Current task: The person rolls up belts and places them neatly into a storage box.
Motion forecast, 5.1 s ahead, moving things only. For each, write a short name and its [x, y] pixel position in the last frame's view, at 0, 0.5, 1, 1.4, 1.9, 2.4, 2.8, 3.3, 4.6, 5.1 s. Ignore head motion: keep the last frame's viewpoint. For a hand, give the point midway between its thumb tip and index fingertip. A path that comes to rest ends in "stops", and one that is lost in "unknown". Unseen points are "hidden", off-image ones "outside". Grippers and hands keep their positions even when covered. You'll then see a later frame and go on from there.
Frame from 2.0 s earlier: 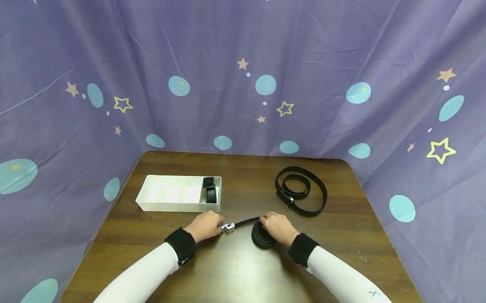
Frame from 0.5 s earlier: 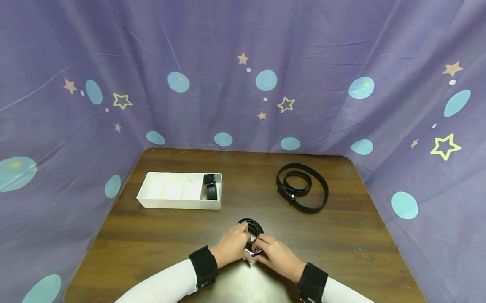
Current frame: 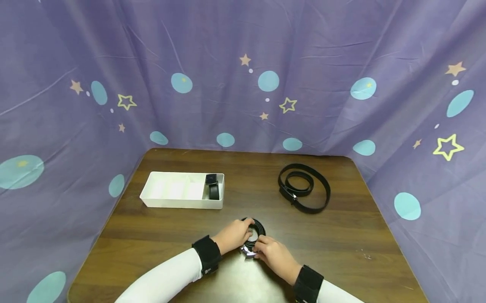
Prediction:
black belt with large silver buckle: [252, 235] [252, 234] [253, 235] [252, 240] [253, 244] [251, 245] [249, 246] [249, 248] [242, 246] [242, 247]
left hand: [257, 231] [254, 240] [254, 242] [251, 247] [253, 253] [256, 254] [256, 253] [255, 248] [257, 231] [261, 230]
right hand: [258, 256] [258, 257] [259, 256] [278, 251] [265, 230] [257, 230] [254, 230] [252, 229] [247, 253] [248, 254]

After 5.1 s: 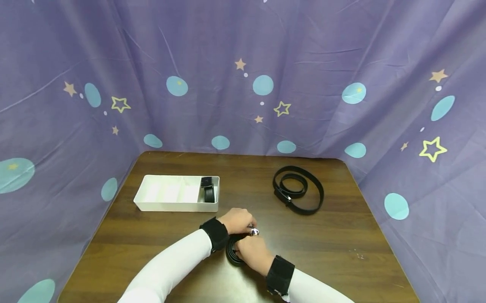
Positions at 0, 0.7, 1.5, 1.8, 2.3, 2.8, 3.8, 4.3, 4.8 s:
black belt with large silver buckle: [238, 249] [267, 227] [247, 234] [247, 236] [248, 235] [248, 236] [251, 238] [251, 237] [249, 231]
left hand: [257, 231] [218, 234] [255, 253] [256, 245] [253, 249] [253, 244] [255, 234] [255, 234] [249, 228]
right hand: [244, 256] [277, 233] [253, 235] [253, 233] [257, 241] [257, 257] [255, 257] [254, 258] [252, 268]

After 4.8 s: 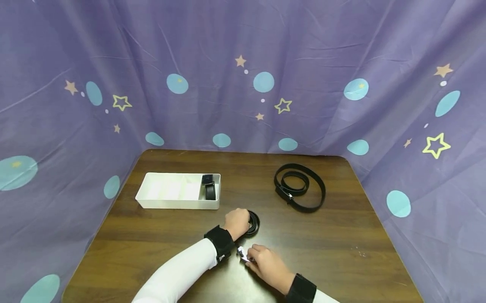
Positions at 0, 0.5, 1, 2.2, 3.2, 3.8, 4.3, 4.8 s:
black belt with large silver buckle: [250, 229] [244, 227] [256, 245] [254, 246] [251, 246] [253, 245] [254, 234] [251, 235]
left hand: [250, 226] [245, 225] [257, 251] [259, 247] [261, 226] [252, 221] [237, 227] [243, 236]
right hand: [253, 266] [294, 262] [261, 223] [262, 237] [260, 247] [263, 248] [264, 237] [259, 236]

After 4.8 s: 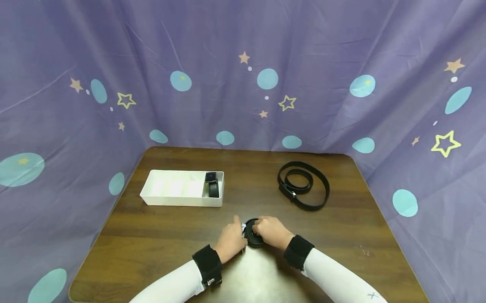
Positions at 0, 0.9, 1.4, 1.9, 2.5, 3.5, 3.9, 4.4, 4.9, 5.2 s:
black belt with large silver buckle: [254, 233] [257, 230] [257, 229] [257, 224] [253, 226] [197, 183] [196, 186] stops
left hand: [246, 234] [255, 238] [260, 237] [260, 236] [258, 236] [196, 181] [194, 180] [230, 183] [238, 229] [236, 230]
right hand: [262, 234] [262, 227] [262, 223] [275, 210] [285, 217] [280, 222] [278, 223] [277, 215] [274, 227] [289, 192]

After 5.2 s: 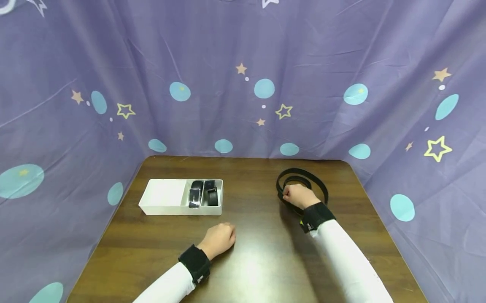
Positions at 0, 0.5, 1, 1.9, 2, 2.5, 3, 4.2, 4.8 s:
black belt with dark buckle: [302, 185] [299, 195] [256, 229] [255, 231] [255, 230] [255, 230] [254, 230] [254, 230] [251, 248]
left hand: [235, 237] [235, 242] [233, 232] [247, 259] [248, 258] [249, 256] [249, 256] [247, 258] [220, 234]
right hand: [288, 198] [284, 200] [240, 242] [256, 245] [256, 245] [255, 247] [255, 247] [255, 247] [266, 262]

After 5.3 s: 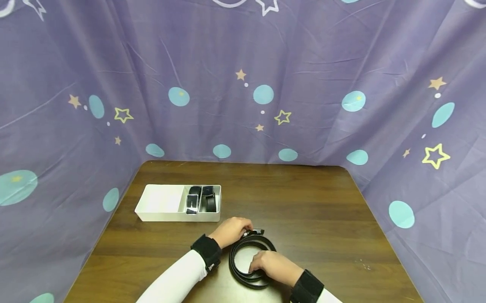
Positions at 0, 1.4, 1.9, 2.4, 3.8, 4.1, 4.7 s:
black belt with dark buckle: [250, 258] [256, 258] [237, 236] [248, 245] [238, 239] [243, 240] [271, 238]
left hand: [253, 232] [258, 275] [236, 247] [250, 247] [254, 272] [253, 279] [216, 260]
right hand: [256, 274] [256, 232] [292, 230] [262, 287] [241, 245] [252, 235] [283, 237]

